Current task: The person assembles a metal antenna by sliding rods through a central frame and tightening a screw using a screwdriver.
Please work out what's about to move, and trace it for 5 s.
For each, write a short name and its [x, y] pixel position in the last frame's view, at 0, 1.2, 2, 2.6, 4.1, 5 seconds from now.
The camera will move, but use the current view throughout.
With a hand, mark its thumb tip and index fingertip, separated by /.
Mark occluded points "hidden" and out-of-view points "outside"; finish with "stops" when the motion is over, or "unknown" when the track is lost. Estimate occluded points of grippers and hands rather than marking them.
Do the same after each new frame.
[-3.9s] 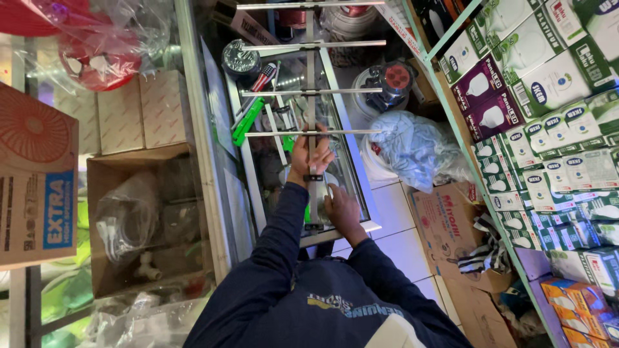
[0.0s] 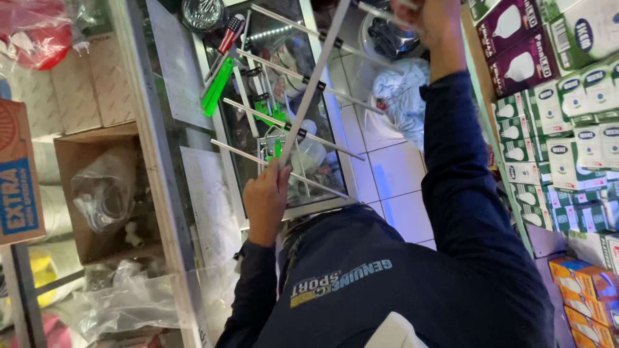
metal antenna with cross rods and green box: [323, 60] [194, 105] [166, 139] [175, 137] [202, 111] [210, 128]
left hand: [289, 169]/[278, 163] [241, 147]/[218, 101] [213, 141]/[204, 84] [219, 141]/[210, 93] [241, 124]/[236, 82] [251, 136]/[245, 86]
right hand: outside [319, 121]/[316, 105] [313, 135]/[313, 123] [302, 137]/[304, 133] [319, 145]/[321, 141] [323, 148]/[324, 145]

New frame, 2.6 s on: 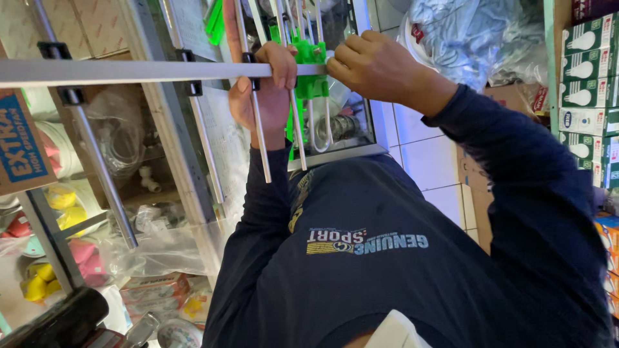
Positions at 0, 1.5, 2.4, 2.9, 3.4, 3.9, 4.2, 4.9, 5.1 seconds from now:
metal antenna with cross rods and green box: [190, 71] [219, 35] [231, 59] [232, 36] [246, 52] [242, 44] [215, 61] outside outside
left hand: [243, 78]/[229, 9] [269, 55]/outside [282, 72]/[274, 0] [280, 57]/outside [295, 73]/outside [291, 76]/outside [314, 93]/outside outside outside
right hand: [340, 73]/[343, 68] [359, 83]/[361, 79] [363, 87]/[365, 83] [363, 88]/[365, 86] [361, 93]/[368, 87] [356, 94]/[360, 88] [365, 79]/[372, 82] [342, 21]/[343, 11] [343, 20]/[340, 12]

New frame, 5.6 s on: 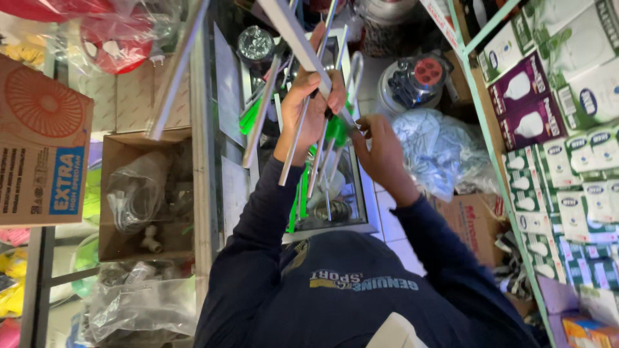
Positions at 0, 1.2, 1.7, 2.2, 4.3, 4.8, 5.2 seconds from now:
metal antenna with cross rods and green box: [302, 48] [348, 81] [311, 106] [290, 130] [188, 133] [192, 102] [194, 83]
thin silver metal rod: [327, 189] [327, 189] [327, 189] [327, 189] [322, 141] [328, 132] [336, 132]
left hand: [315, 76]/[324, 26] [211, 52]/[205, 36] [188, 34]/[220, 31] [70, 95]/[98, 82] [105, 92]/[105, 101] [105, 88]/[101, 100] [72, 98]/[108, 91]
right hand: [354, 132]/[360, 123] [416, 155]/[404, 166] [428, 179]/[420, 187] [415, 162]/[409, 161] [327, 195]/[324, 191] stops

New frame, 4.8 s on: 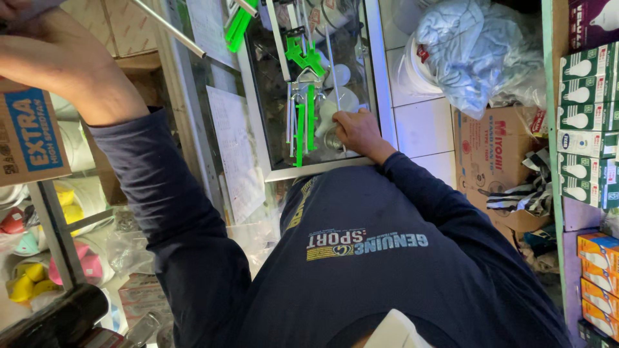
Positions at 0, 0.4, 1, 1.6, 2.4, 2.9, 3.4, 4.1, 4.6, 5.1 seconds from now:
metal antenna with cross rods and green box: [155, 17] outside [153, 82] [302, 50] [341, 43] [349, 57] [342, 58] [336, 59] stops
thin silver metal rod: [333, 72] [332, 71] [342, 66] [378, 47] [374, 81] [439, 107] [423, 113] [427, 113] [424, 103] [421, 98]
left hand: [29, 8]/[31, 28] outside/[21, 18] [205, 19]/[187, 6] [336, 105]/[297, 73] [335, 102]/[348, 93] [349, 105]/[370, 97] [339, 103]/[360, 99] [332, 104]/[354, 98] stops
right hand: [338, 125]/[336, 121] [337, 125]/[335, 120] [344, 110]/[341, 107] [379, 97]/[378, 79] [375, 154]/[373, 131] [441, 134]/[441, 127] [454, 125]/[444, 114] [446, 118]/[441, 112] [454, 101]/[447, 99] [449, 97]/[452, 95]

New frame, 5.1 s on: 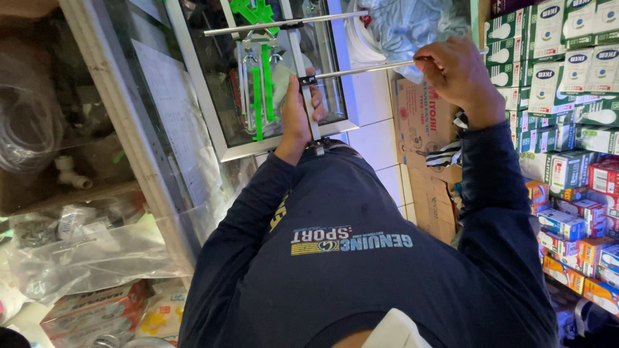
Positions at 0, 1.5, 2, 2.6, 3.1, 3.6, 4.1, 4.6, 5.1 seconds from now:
metal antenna with cross rods and green box: [290, 21] [290, 25] [284, 23] [285, 29] [284, 36] stops
thin silver metal rod: [389, 66] [384, 66] [383, 61] [390, 42] [377, 85] [370, 90] [372, 90] [376, 81] [372, 85]
left hand: [289, 78]/[314, 71] [287, 80]/[310, 70] [295, 88]/[299, 69] [300, 91]/[302, 74] [299, 95]/[299, 81] stops
right hand: [417, 63]/[419, 61] [398, 76]/[396, 67] [384, 55]/[392, 35] [379, 69]/[377, 61] [349, 87]/[343, 80] [343, 92]/[339, 84] stops

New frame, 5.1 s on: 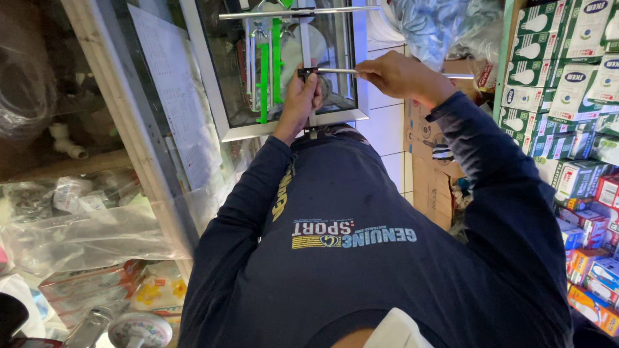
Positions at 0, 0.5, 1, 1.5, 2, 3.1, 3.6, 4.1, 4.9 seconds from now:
metal antenna with cross rods and green box: [303, 13] [302, 11] [304, 13] [303, 13] [305, 11] outside outside outside outside
thin silver metal rod: [395, 73] [397, 68] [399, 65] [396, 72] [389, 77] [426, 39] [431, 9] [419, 27] [466, 22]
left hand: [314, 75]/[316, 64] [313, 74]/[315, 61] [312, 73]/[316, 61] [312, 73]/[315, 60] [312, 72]/[315, 60] [305, 35]/[314, 10] outside outside outside
right hand: [363, 76]/[357, 70] [359, 73]/[353, 68] [359, 73]/[359, 66] [356, 75]/[356, 71] [353, 76]/[352, 73] [377, 37]/[377, 27] [379, 6]/outside [383, 13]/outside [422, 12]/outside

